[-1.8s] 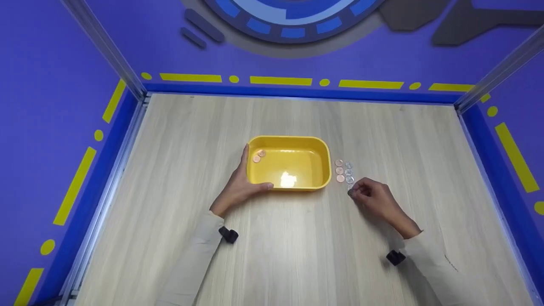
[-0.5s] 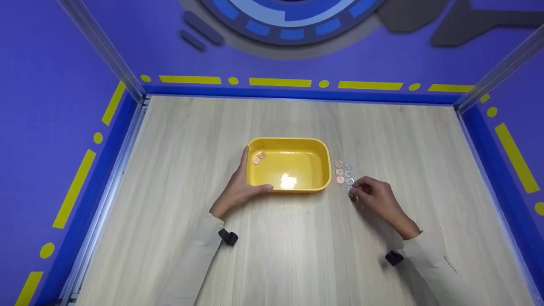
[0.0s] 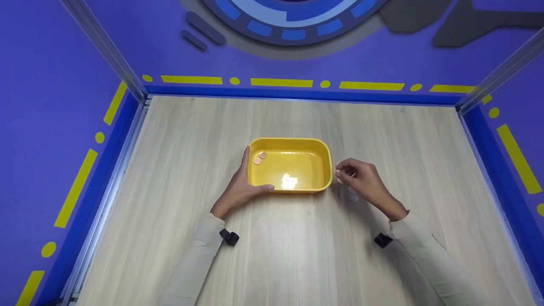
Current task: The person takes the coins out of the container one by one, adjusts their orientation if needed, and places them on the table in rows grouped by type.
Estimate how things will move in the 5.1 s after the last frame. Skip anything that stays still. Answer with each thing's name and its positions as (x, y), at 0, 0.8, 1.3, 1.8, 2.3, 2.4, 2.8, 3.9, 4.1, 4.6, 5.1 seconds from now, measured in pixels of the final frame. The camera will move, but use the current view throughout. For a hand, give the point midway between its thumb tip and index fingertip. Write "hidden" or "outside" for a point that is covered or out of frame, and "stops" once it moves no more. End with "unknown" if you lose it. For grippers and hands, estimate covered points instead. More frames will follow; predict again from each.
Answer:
copper coin: (262, 156) (262, 156) (262, 156) (262, 156) (262, 156) (262, 156) (262, 156) (263, 163) (263, 164) (274, 168) (285, 172)
right hand: (338, 175) (313, 163) (296, 161) (283, 161) (271, 163) (269, 162) (269, 165) (269, 167) (269, 170) (272, 173) (288, 180)

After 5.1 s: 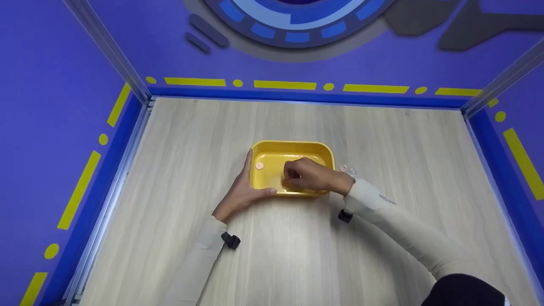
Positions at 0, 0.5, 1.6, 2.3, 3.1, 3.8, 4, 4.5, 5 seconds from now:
copper coin: (287, 175) (299, 180) (334, 176) (343, 193) stops
right hand: (290, 183) (304, 183) (337, 178) (346, 195) (349, 195) (347, 183) (343, 176) (328, 171) (311, 171)

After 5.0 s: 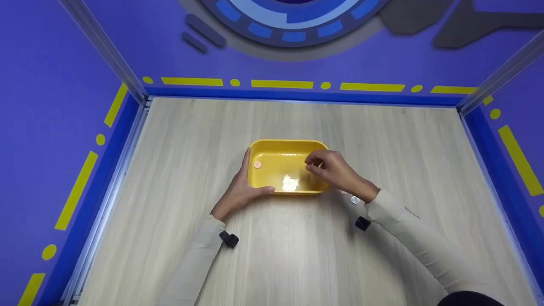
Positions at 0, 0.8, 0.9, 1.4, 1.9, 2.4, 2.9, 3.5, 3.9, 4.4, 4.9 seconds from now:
right hand: (309, 169) (286, 166) (283, 166) (274, 165) (264, 167) (260, 168) (262, 169) (263, 171) (273, 172) (284, 175) (299, 173)

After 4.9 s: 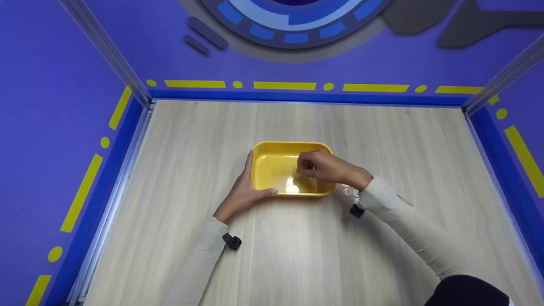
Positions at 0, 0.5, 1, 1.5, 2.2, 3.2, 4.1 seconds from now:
copper coin: hidden (317, 169) (331, 166) (339, 173) (347, 202) stops
right hand: (302, 175) (319, 173) (333, 170) (341, 176) (352, 203) (353, 205) (370, 193)

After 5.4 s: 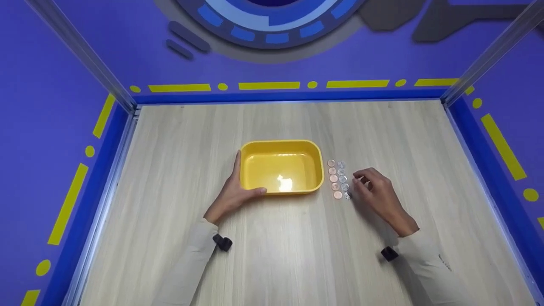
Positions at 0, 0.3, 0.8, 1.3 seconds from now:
right hand: (357, 182) (355, 180) (355, 178) (358, 170)

